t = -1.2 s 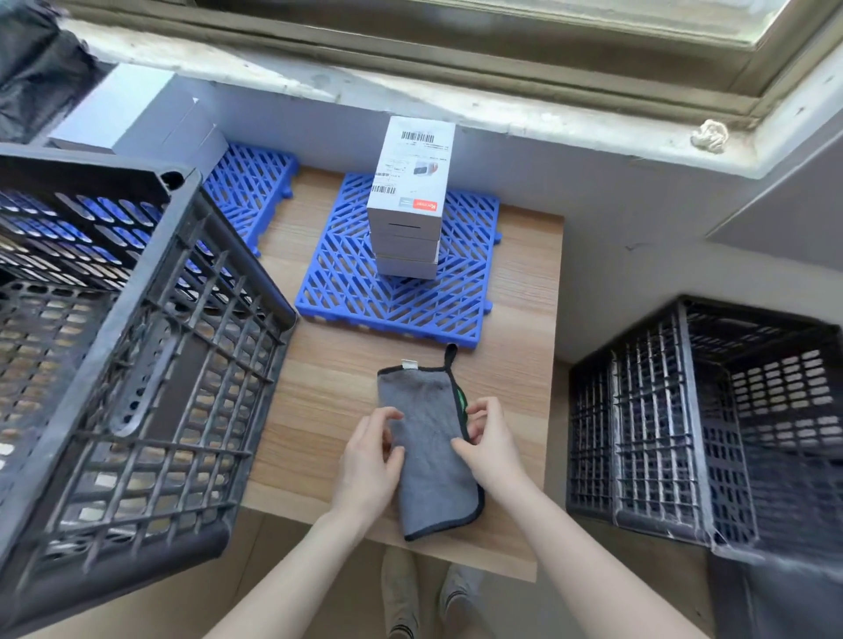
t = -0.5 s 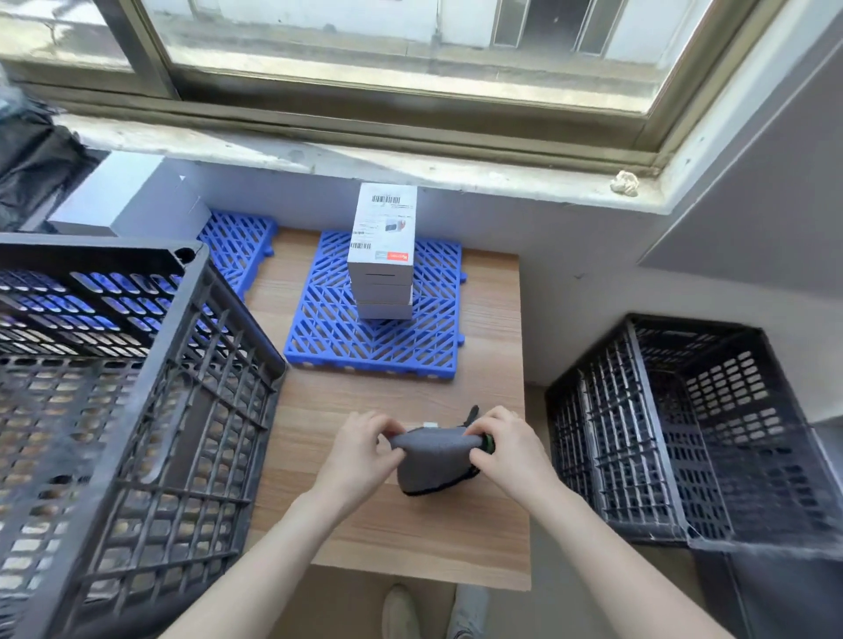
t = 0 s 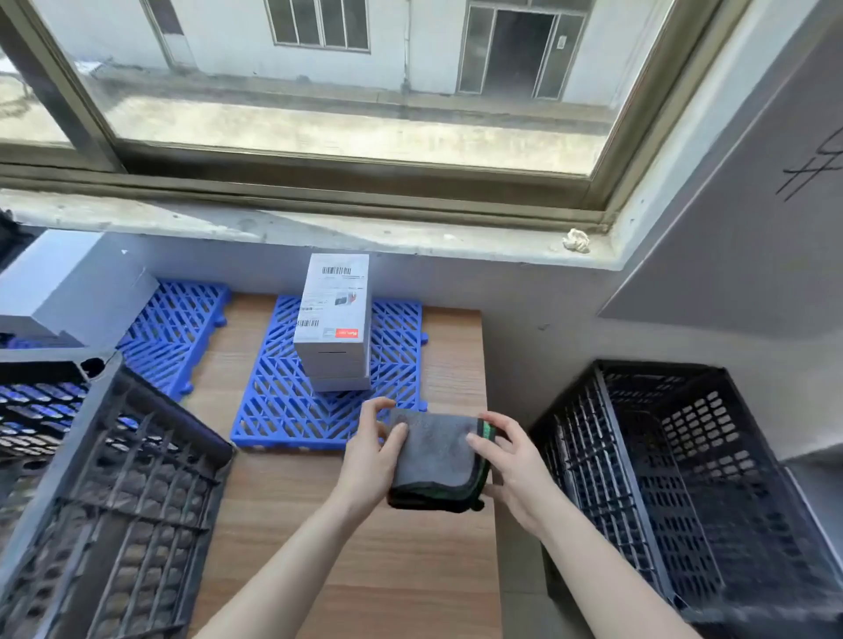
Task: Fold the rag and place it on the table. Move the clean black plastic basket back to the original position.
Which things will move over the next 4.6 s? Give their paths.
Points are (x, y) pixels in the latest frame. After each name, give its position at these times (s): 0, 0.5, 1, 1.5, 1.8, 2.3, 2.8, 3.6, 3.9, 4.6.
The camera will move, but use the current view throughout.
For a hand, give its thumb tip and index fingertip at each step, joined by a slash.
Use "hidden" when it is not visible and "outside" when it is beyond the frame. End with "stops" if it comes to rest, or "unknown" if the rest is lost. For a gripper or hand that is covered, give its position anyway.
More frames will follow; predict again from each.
gray rag with black and green edging: (437, 458) (462, 346) (454, 337) (454, 329) (448, 340) stops
black plastic basket: (92, 507) (92, 507) (92, 507) (92, 507) (92, 507) (92, 507) (92, 507) (90, 494) (81, 494) (87, 489)
left hand: (404, 425)/(398, 406) (447, 346)/(446, 325) (437, 345)/(434, 315) (440, 341)/(434, 311) (432, 324)/(430, 301) outside outside outside outside outside
right hand: (464, 442)/(475, 417) (480, 346)/(497, 323) (467, 345)/(476, 322) (473, 334)/(482, 311) (468, 313)/(469, 292) (143, 420)/(150, 378) outside outside (13, 569)/(48, 472) outside/(76, 632)

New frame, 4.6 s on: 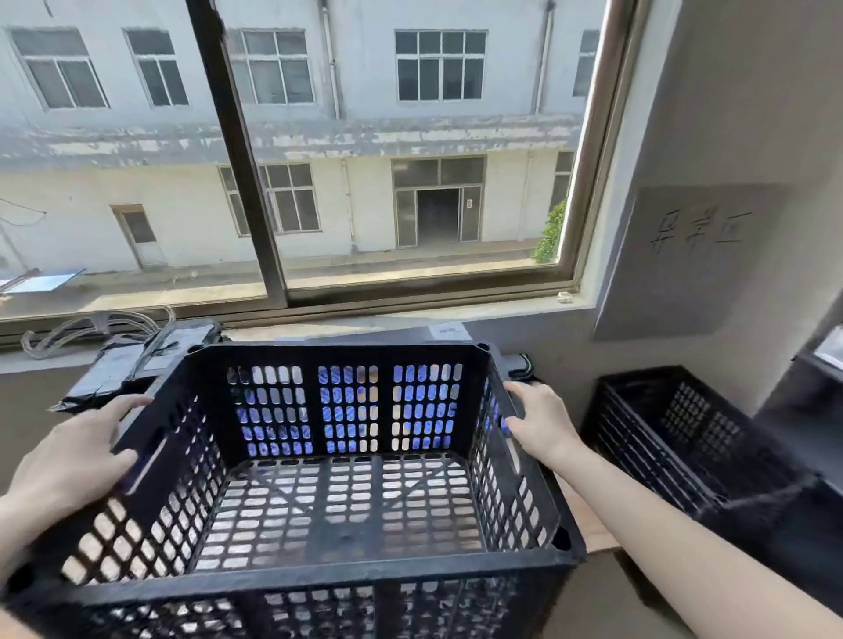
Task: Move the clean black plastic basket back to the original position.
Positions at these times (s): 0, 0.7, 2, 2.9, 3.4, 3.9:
black plastic basket: (332, 490) (596, 456) (718, 449) (697, 436) stops
left hand: (120, 466)/(146, 408) (505, 357)/(524, 327) (677, 306)/(691, 301) (661, 312)/(698, 301) (656, 312)/(684, 306) (658, 314)/(681, 306)
right hand: (514, 421)/(501, 385) outside outside outside outside outside

